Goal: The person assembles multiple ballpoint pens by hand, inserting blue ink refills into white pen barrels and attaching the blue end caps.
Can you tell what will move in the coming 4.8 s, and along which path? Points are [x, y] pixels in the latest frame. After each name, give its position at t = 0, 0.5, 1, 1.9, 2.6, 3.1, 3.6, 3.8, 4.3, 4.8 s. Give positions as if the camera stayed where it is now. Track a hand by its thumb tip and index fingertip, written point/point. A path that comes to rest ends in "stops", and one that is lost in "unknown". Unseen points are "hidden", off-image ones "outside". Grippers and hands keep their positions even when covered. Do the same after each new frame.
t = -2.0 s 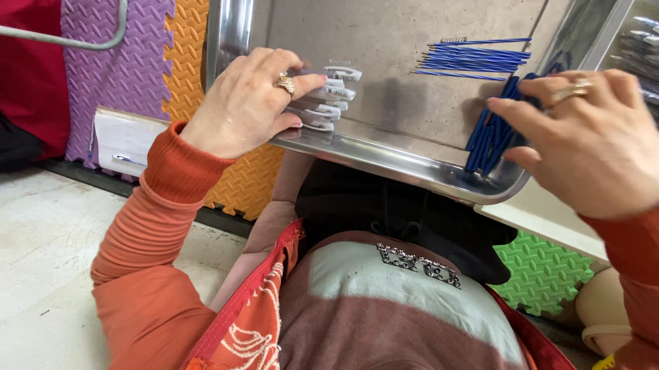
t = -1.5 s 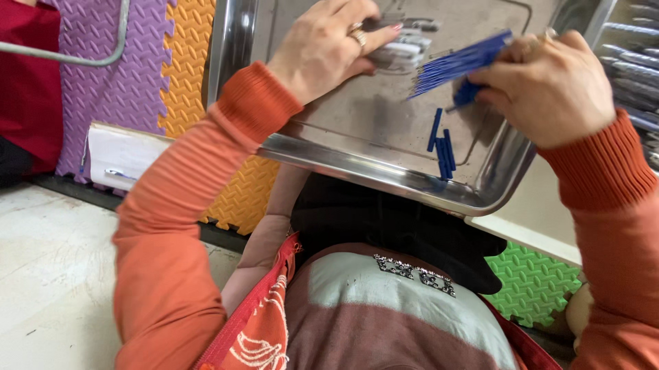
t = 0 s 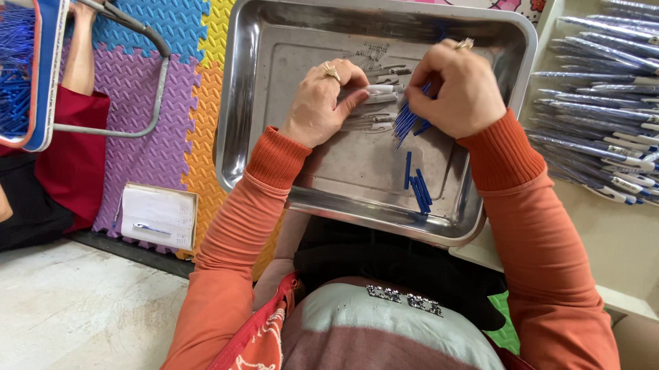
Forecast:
blue ink refill: hidden hidden hidden [399, 120] [412, 83] [407, 89] [386, 79] hidden hidden hidden
left hand: [370, 92]/[363, 89] [370, 87]/[365, 86] [370, 91]/[367, 88] [365, 92]/[362, 90] [365, 88]/[360, 88] [367, 93]/[364, 93] [366, 91]/[362, 85] [373, 89]/[369, 86] [377, 97]/[375, 95] [382, 100]/[378, 96]
right hand: [411, 92]/[418, 90] [411, 86]/[423, 83] [404, 81]/[403, 76] [413, 111]/[416, 106] [425, 82]/[420, 78] [425, 88]/[423, 85] [472, 87]/[474, 85] [445, 135]/[443, 125] [426, 116]/[429, 115] [441, 100]/[423, 71]

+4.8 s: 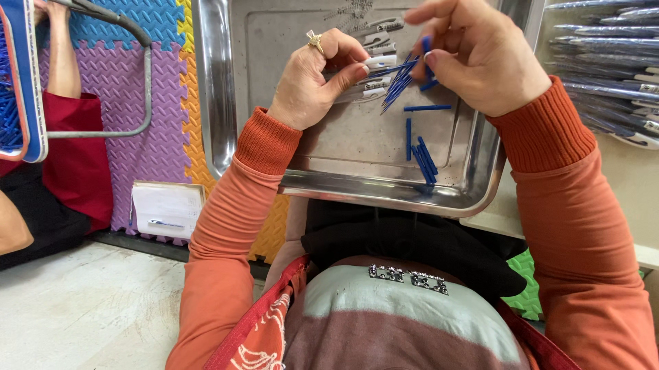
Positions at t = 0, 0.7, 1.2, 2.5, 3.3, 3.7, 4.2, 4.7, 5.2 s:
clear pen barrel with white clip: [364, 64] [364, 66] [366, 60] [391, 36] [388, 42] [387, 44] [389, 46] [391, 49] [395, 58]
blue ink refill: hidden hidden hidden [378, 44] [377, 48] [379, 50] [381, 51] [382, 54] [385, 63]
short blue plastic tube: [427, 59] [407, 64] [418, 48] [450, 7] hidden hidden hidden hidden hidden
left hand: [367, 66]/[363, 62] [367, 66]/[363, 63] [371, 66]/[366, 60] [362, 59]/[375, 38] [362, 62]/[373, 43] [367, 64]/[375, 46] [366, 68]/[375, 52] [365, 72]/[375, 54] [368, 77]/[379, 61]
right hand: [435, 56]/[411, 25] [419, 60]/[403, 29] [409, 61]/[414, 47] outside/[454, 0] [449, 6]/[446, 17] outside outside/[447, 7] [448, 8]/[442, 17] [449, 37]/[436, 38]

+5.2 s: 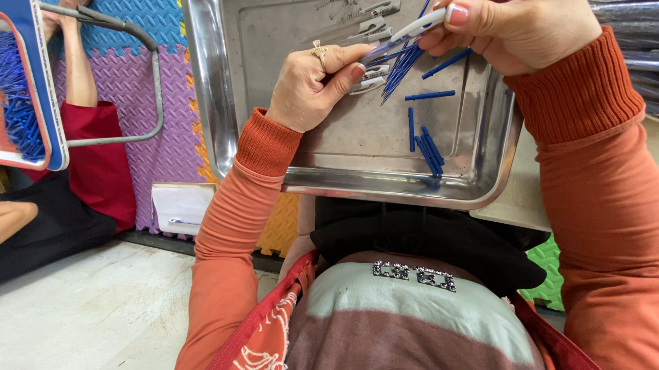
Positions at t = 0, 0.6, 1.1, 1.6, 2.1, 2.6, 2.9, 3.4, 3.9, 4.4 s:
clear pen barrel with white clip: [389, 44] [371, 59] [368, 65] [366, 65] outside hidden hidden hidden hidden hidden
blue ink refill: hidden hidden hidden hidden [402, 55] [402, 55] [402, 55] [397, 57] [450, 22] [428, 26]
left hand: [362, 67]/[373, 49] [368, 62]/[383, 65] [366, 67]/[375, 68] [369, 69]/[376, 56] [358, 57]/[364, 61] [349, 43]/[349, 52] [347, 45]/[342, 46] [313, 14]/[312, 22] [334, 20]/[329, 19] [343, 13]/[337, 21]
right hand: [445, 17]/[431, 20] [413, 34]/[419, 29] [410, 48]/[415, 41] [394, 63]/[389, 46] outside unknown

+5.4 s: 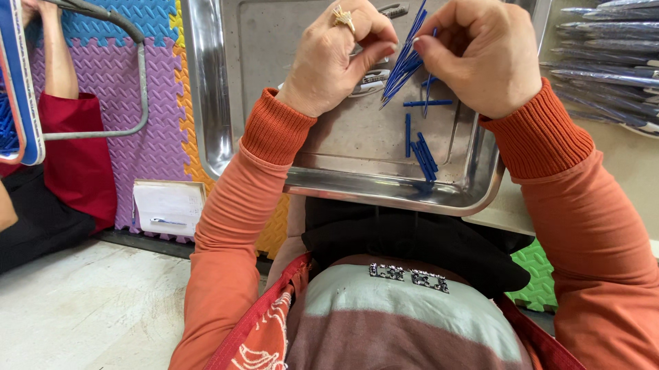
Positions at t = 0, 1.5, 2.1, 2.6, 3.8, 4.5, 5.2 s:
clear pen barrel with white clip: hidden [369, 31] [373, 37] [377, 33] [377, 34] [388, 38] [387, 41]
blue ink refill: [429, 74] [439, 63] [453, 3] [441, 6] [383, 32] [393, 35] [393, 39]
short blue plastic tube: [427, 103] [427, 103] [427, 103] [427, 103] [458, 14] [450, 7] [440, 23]
left hand: [396, 40]/[389, 41] [367, 38]/[362, 30] [377, 42]/[368, 32] [378, 41]/[372, 34] [380, 42]/[371, 34] [387, 46]/[387, 38] [393, 44]/[388, 40]
right hand: [418, 39]/[422, 45] [441, 17]/[442, 27] outside outside/[472, 9] [448, 13]/[445, 14] outside [433, 19]/[444, 23]

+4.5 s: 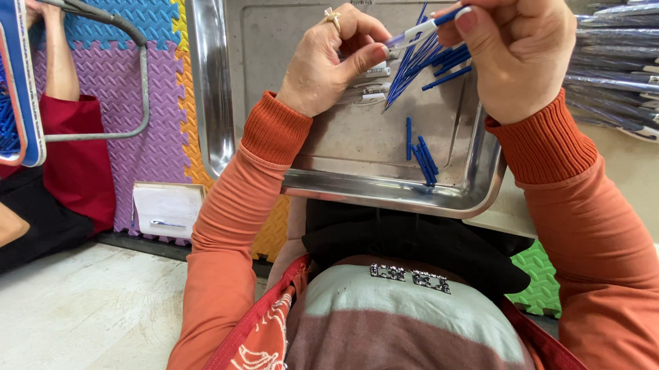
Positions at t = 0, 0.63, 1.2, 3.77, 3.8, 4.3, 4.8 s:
short blue plastic tube: [451, 15] [441, 31] hidden hidden hidden hidden hidden
clear pen barrel with white clip: hidden hidden hidden [355, 35] [355, 35] [352, 43] [357, 20]
left hand: [388, 51]/[388, 44] [394, 50]/[389, 45] [386, 46]/[393, 47] [351, 11]/[358, 11] [352, 12]/[359, 11] [348, 48]/[342, 36] [352, 19]/[349, 19]
right hand: [466, 1]/[467, 4] [432, 26]/[444, 30] [446, 12]/[445, 23] unknown

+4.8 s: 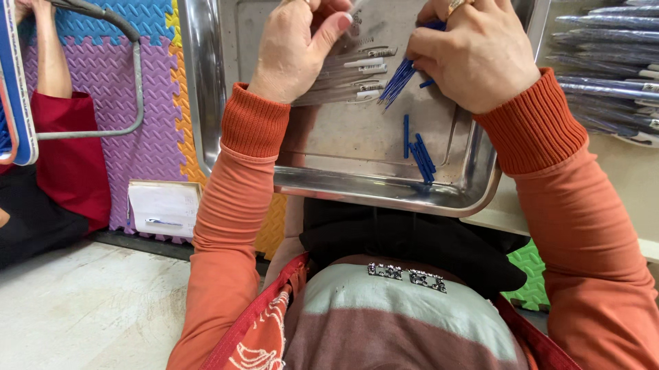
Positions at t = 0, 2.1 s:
clear pen barrel with white clip: [352, 14] [338, 23]
left hand: [347, 14]/[344, 13] [335, 3]/[327, 12]
right hand: [416, 47]/[422, 51] [465, 7]/[479, 16]

